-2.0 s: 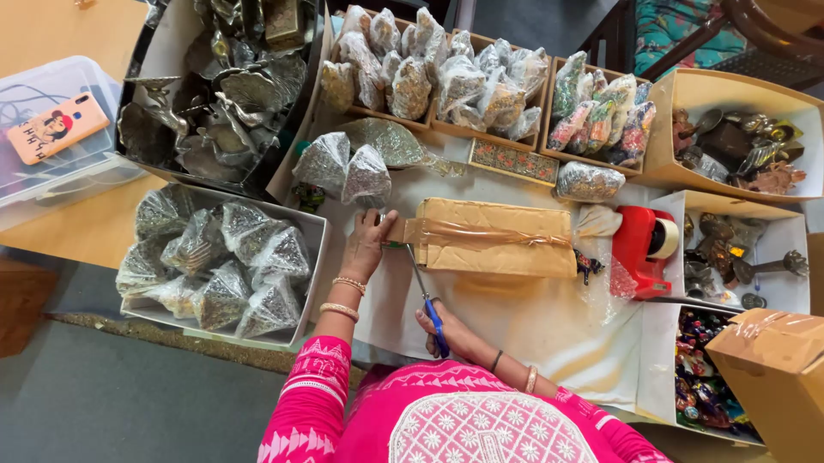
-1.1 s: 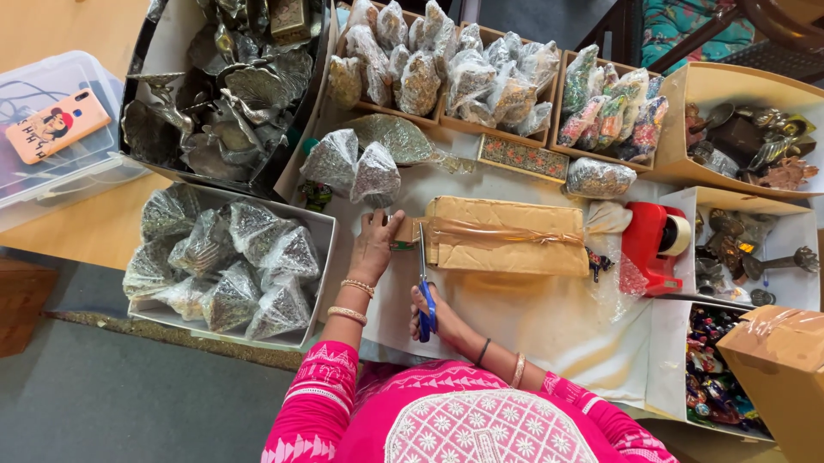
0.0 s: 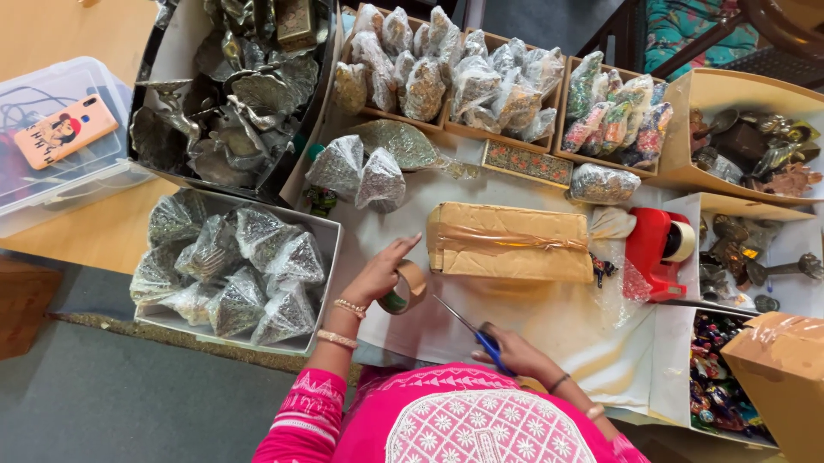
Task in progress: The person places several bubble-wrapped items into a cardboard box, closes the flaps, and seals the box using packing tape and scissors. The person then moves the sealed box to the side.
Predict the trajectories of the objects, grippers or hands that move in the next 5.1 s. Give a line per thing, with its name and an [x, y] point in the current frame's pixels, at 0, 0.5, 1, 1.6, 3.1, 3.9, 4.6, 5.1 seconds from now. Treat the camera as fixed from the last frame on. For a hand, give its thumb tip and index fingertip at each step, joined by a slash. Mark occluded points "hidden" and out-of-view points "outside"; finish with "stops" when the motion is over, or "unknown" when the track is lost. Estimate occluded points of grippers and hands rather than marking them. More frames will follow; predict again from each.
blue-handled scissors: [476, 333] [574, 350] [591, 333] [595, 328] stops
brown packing tape roll: [402, 287] [416, 304] [444, 316] [500, 319] [534, 306] stops
left hand: [390, 272]/[422, 235] [408, 287]/[427, 248] [441, 299]/[468, 279] [506, 294]/[517, 285] [486, 320]/[492, 311] [435, 232]/[435, 219] [418, 223]/[436, 214] [423, 229]/[451, 229]
right hand: [473, 356]/[483, 343] [560, 372]/[579, 356] [597, 361]/[604, 333] [536, 323]/[543, 299] [587, 313]/[582, 305] [573, 257]/[569, 242] [606, 245]/[581, 236] [608, 241]/[603, 232]

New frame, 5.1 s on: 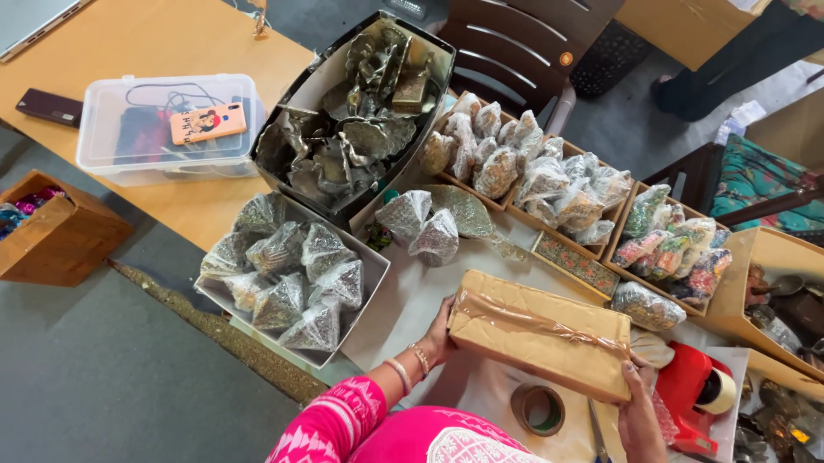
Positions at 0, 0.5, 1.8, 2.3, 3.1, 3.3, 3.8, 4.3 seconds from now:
taped brown cardboard box: [539, 336] [537, 329] [66, 197] [162, 200] [162, 168] [177, 175] [348, 245] [348, 245]
left hand: [453, 294]/[479, 303] [426, 280]/[439, 267] [26, 294]/[48, 269] [127, 273]/[146, 260] [132, 229]/[148, 219] [129, 228]/[148, 216] [104, 220]/[107, 212] [425, 278]/[434, 273]
right hand: [632, 366]/[628, 355] [634, 383]/[634, 356] [210, 150]/[214, 161] [233, 159]/[254, 174] [219, 230]/[230, 186] [212, 236]/[225, 192] [398, 267]/[400, 246] [533, 415]/[560, 404]

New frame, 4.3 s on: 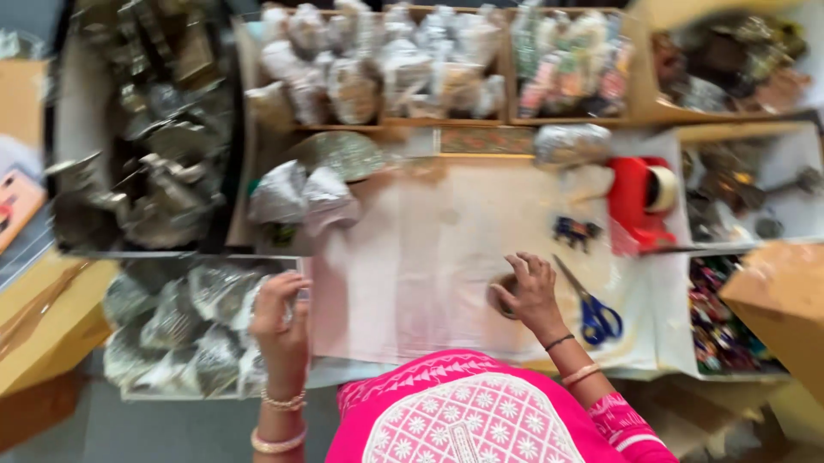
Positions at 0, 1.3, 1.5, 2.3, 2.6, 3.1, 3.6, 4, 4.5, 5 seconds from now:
tall open cardboard box: [779, 315] outside outside [777, 154] [518, 179] [515, 269] [491, 297] [474, 264] [457, 229] [465, 233]
left hand: [303, 298]/[305, 286] [642, 206]/[646, 189] [725, 190]/[738, 153] [496, 186]/[510, 188] [382, 252]/[397, 250] [438, 334]/[424, 293] [509, 376]/[467, 297] [458, 356]/[416, 272] [442, 312]/[412, 235] [430, 309]/[412, 254]
right hand: [497, 284]/[508, 259] outside outside outside [631, 248]/[658, 226] [562, 330]/[560, 324] [558, 311]/[563, 298] [552, 279]/[553, 246] [497, 285]/[512, 213] [572, 242]/[572, 203]

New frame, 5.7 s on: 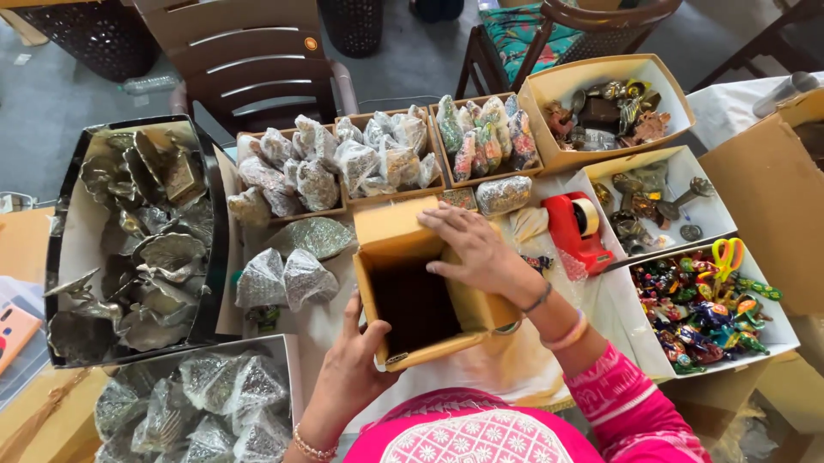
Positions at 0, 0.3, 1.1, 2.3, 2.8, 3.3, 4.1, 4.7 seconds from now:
tall open cardboard box: [418, 296] [421, 299] [464, 312] [463, 304] [462, 301] [460, 300] [445, 303] [463, 328]
long leaf-shaped bubble-wrapped item: [315, 238] [315, 238] [315, 238] [315, 238] [318, 237] [323, 229] [299, 155] [573, 240]
left hand: [399, 368]/[386, 325] [405, 363]/[388, 326] [427, 374]/[421, 321] [362, 239]/[368, 230] [366, 238]/[365, 244] [364, 239]/[370, 224] [318, 174]/[312, 152] [544, 284]/[546, 245]
right hand: [432, 264]/[423, 215] [427, 236]/[426, 236] [488, 266]/[486, 253] [478, 255]/[484, 241] [479, 255]/[484, 245] [476, 257]/[485, 244] [475, 255]/[483, 241] [488, 250]/[484, 240]

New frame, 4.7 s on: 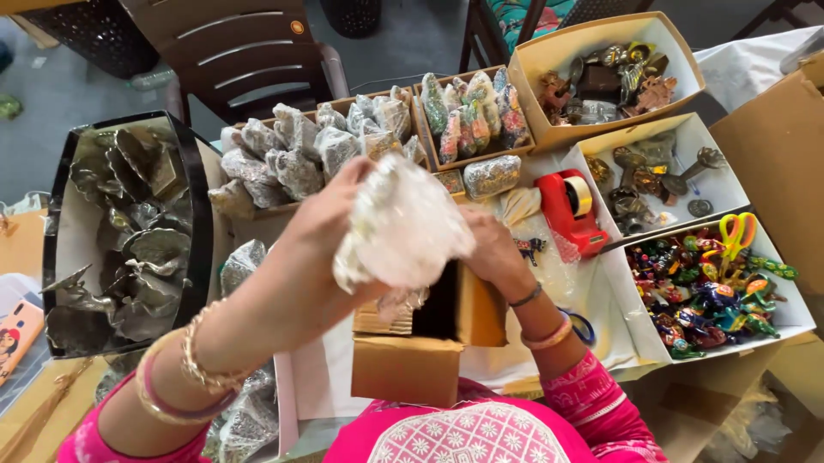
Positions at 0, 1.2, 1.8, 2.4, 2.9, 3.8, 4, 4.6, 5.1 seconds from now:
tall open cardboard box: [418, 315] [451, 299] [438, 284] [426, 293] [421, 293] [446, 288] [442, 294] [421, 301] [440, 284]
long leaf-shaped bubble-wrapped item: [399, 238] [426, 202] [490, 308] [439, 325] [428, 330] [458, 333] stops
flat floral-patterned rectangular box: [449, 181] [449, 181] [449, 181] [449, 181] [449, 181] [449, 181] [449, 181] [421, 205] [409, 198]
left hand: [419, 279]/[420, 238] [419, 242]/[420, 187] [468, 327]/[498, 297] [419, 312]/[420, 314] [411, 317]/[407, 320] [401, 292]/[407, 256] [432, 326]/[413, 271] [416, 334]/[389, 275] [419, 322]/[394, 264]
right hand: [443, 236]/[441, 224] [432, 228]/[386, 157] [411, 236]/[385, 232] [403, 235]/[383, 224] [405, 235]/[394, 224] [500, 243]/[488, 216] [532, 178]/[529, 157] [469, 200]/[467, 181] [439, 207]/[431, 187]

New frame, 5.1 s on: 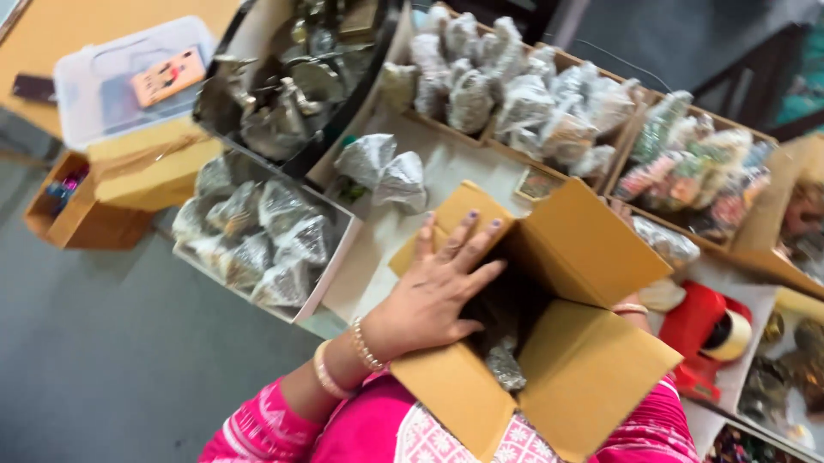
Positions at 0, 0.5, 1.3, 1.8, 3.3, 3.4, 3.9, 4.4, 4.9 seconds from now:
tall open cardboard box: [525, 315] [519, 317] [502, 319] [501, 311] [512, 314] [512, 318] [513, 322] [520, 324] [513, 319]
flat floral-patterned rectangular box: [538, 186] [527, 189] [609, 389] hidden hidden hidden [549, 315] [568, 320] [568, 320]
left hand: [477, 329]/[497, 262] [472, 327]/[491, 262] [460, 316]/[484, 256] [459, 310]/[484, 250] [459, 307]/[490, 251] [460, 307]/[491, 252] [463, 310]/[495, 259] [462, 308]/[494, 257] [450, 305]/[485, 258]
right hand: [566, 222]/[575, 198] [599, 225]/[603, 209] [638, 461]/[677, 422] [524, 331]/[523, 328] [526, 318]/[532, 314] [528, 318]/[534, 314] [563, 345]/[554, 316] [713, 278]/[745, 262] [661, 257]/[668, 227]

